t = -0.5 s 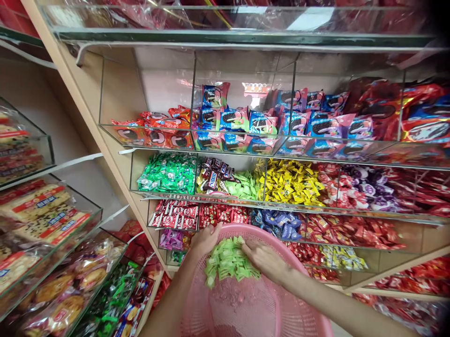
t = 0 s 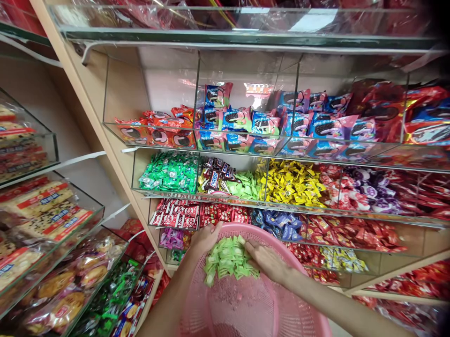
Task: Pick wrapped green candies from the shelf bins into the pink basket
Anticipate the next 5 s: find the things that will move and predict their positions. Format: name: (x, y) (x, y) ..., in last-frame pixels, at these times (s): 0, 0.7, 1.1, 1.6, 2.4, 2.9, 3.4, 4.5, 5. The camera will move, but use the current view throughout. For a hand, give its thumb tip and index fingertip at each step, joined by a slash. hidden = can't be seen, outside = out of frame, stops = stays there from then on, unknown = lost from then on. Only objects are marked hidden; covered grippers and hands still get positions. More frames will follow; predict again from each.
pink plastic basket: (253, 288) (256, 286) (252, 282) (255, 276) (252, 277) (254, 282) stops

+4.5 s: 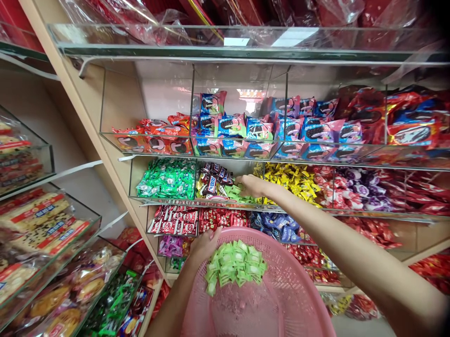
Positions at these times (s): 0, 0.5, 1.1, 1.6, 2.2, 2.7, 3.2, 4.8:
right hand: (241, 196)/(236, 185) (245, 197)/(237, 187) (244, 191)/(234, 185) (240, 190)/(238, 192) (235, 191)/(237, 193) (236, 197)/(236, 196) (236, 202)/(236, 197) (239, 201)/(241, 202)

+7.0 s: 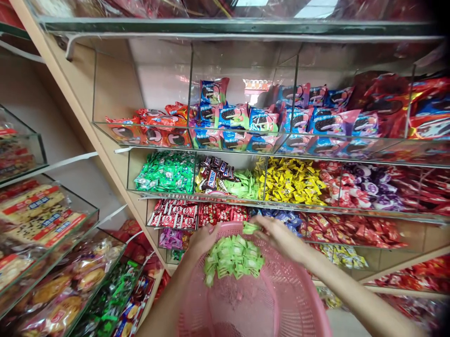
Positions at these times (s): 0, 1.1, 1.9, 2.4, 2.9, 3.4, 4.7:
handful of light green wrapped candies: (250, 227) (246, 243) (250, 245) (246, 242) (247, 241) hidden hidden
right hand: (257, 231)/(251, 228) (255, 248)/(248, 249) (258, 251)/(251, 249) (256, 248)/(244, 244) (260, 244)/(249, 241) (253, 236)/(245, 233) (242, 258)/(242, 254)

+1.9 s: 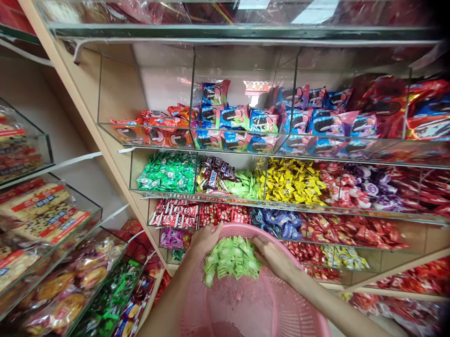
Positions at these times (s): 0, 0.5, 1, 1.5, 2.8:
right hand: (258, 251)/(251, 248) (256, 248)/(245, 243) (260, 243)/(249, 241) (254, 236)/(245, 232) (243, 257)/(242, 253)

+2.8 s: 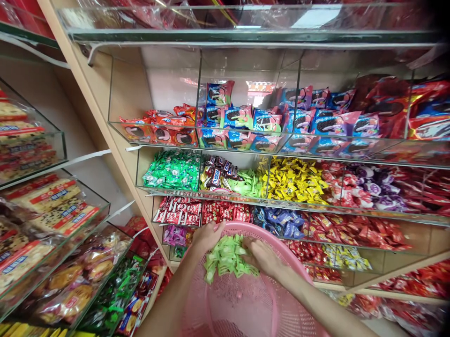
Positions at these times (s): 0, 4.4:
pink plastic basket: (253, 287) (177, 262)
left hand: (225, 222)/(218, 228) (168, 223)/(163, 231)
right hand: (245, 254)/(244, 250) (166, 187)/(169, 179)

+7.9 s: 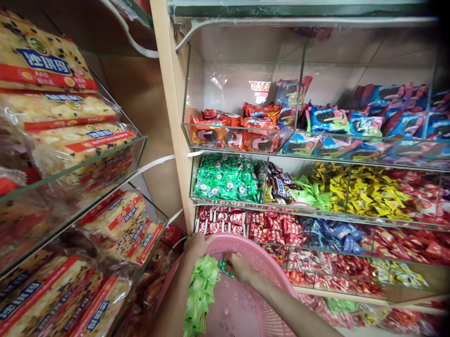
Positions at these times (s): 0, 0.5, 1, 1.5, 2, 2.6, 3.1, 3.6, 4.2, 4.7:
pink plastic basket: (229, 293) (228, 293) (229, 293) (229, 293) (229, 293) (229, 288) (229, 280) stops

